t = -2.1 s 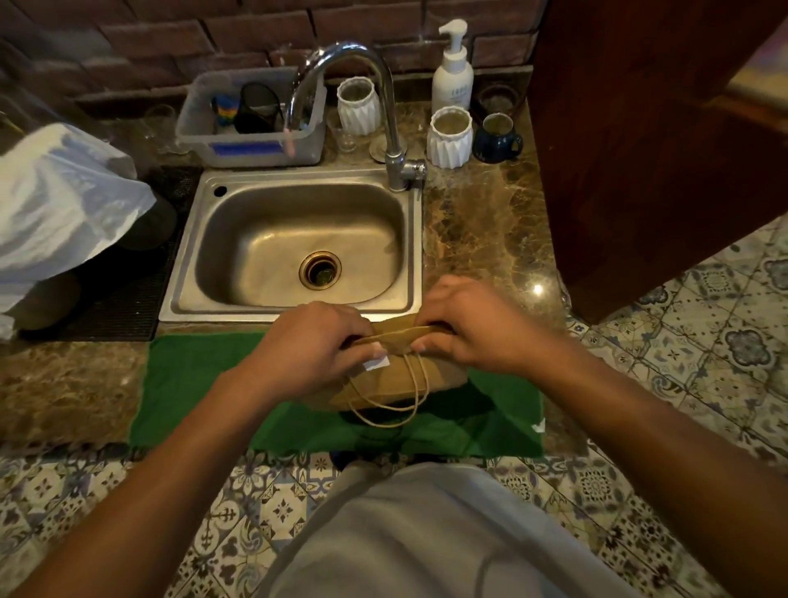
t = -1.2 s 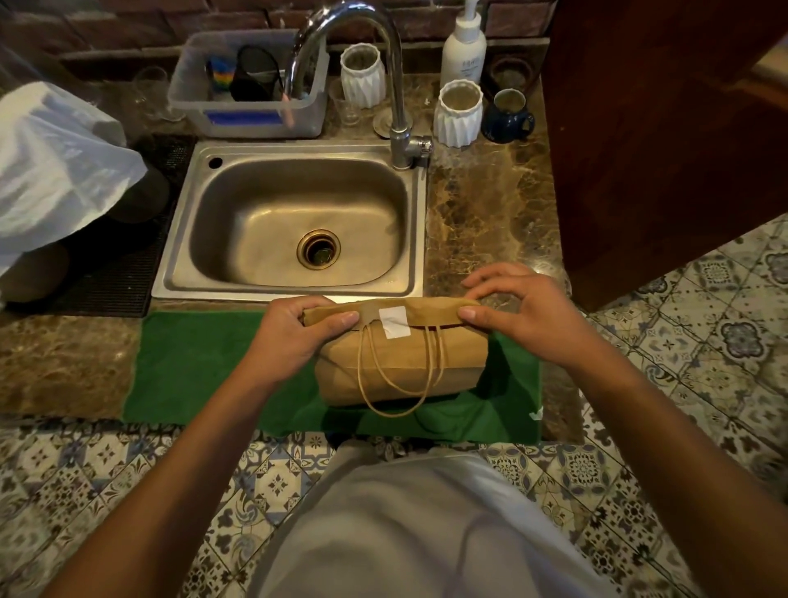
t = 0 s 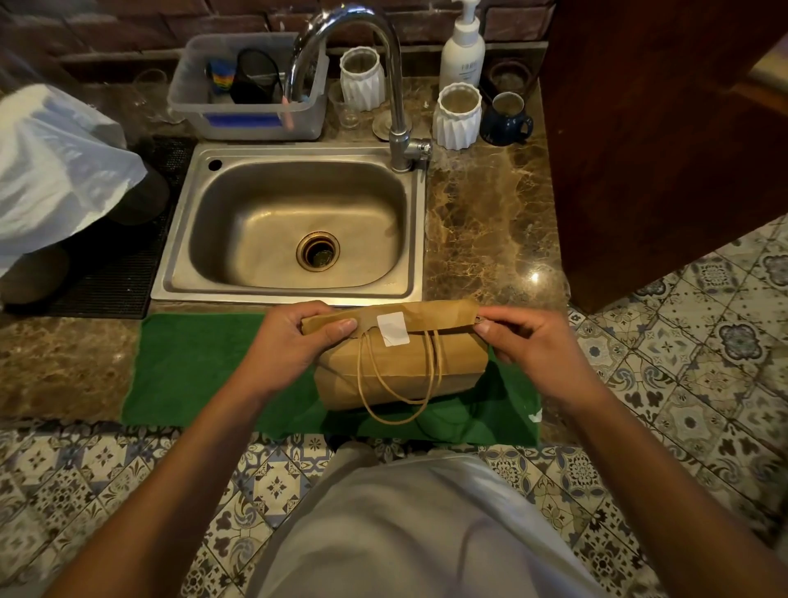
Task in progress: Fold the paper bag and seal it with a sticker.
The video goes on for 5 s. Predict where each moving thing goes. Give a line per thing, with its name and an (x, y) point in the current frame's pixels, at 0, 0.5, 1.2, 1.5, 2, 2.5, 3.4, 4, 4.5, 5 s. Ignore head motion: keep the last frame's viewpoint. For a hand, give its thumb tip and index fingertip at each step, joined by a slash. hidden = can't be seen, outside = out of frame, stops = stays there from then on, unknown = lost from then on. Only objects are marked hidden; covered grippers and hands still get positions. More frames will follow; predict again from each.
left hand: (351, 324)/(353, 327) (359, 324)/(359, 327) (371, 321)/(366, 324) (396, 325)/(385, 312) (404, 325)/(390, 327) (403, 325)/(392, 325) (409, 324)/(397, 333) (383, 333)/(381, 323) (379, 331)/(379, 320) (363, 328)/(362, 323)
right hand: (478, 329)/(472, 312) (455, 331)/(462, 313) (398, 325)/(403, 307) (390, 327)/(398, 316) (398, 334)/(403, 323) (405, 340)/(414, 315) (395, 343)/(413, 304) (410, 331)/(419, 315) (454, 328)/(456, 321) (478, 318)/(482, 311)

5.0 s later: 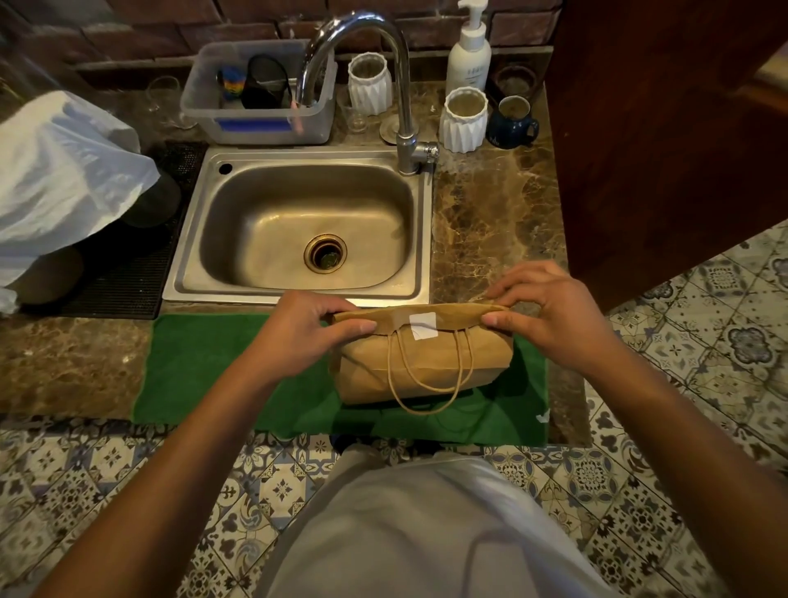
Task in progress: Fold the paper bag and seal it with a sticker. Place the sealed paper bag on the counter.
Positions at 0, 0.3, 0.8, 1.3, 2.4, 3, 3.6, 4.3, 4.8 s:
brown paper bag with white sticker: (422, 353) (424, 354) (418, 357) (418, 357) (395, 438) outside outside hidden hidden
left hand: (372, 326)/(372, 322) (364, 329)/(367, 325) (357, 336)/(363, 328) (347, 341)/(351, 330) (351, 349)/(369, 342) outside outside unknown
right hand: (486, 317)/(489, 310) (462, 315)/(455, 289) (422, 324)/(425, 310) (485, 322)/(486, 306) (522, 475)/(530, 459) outside unknown

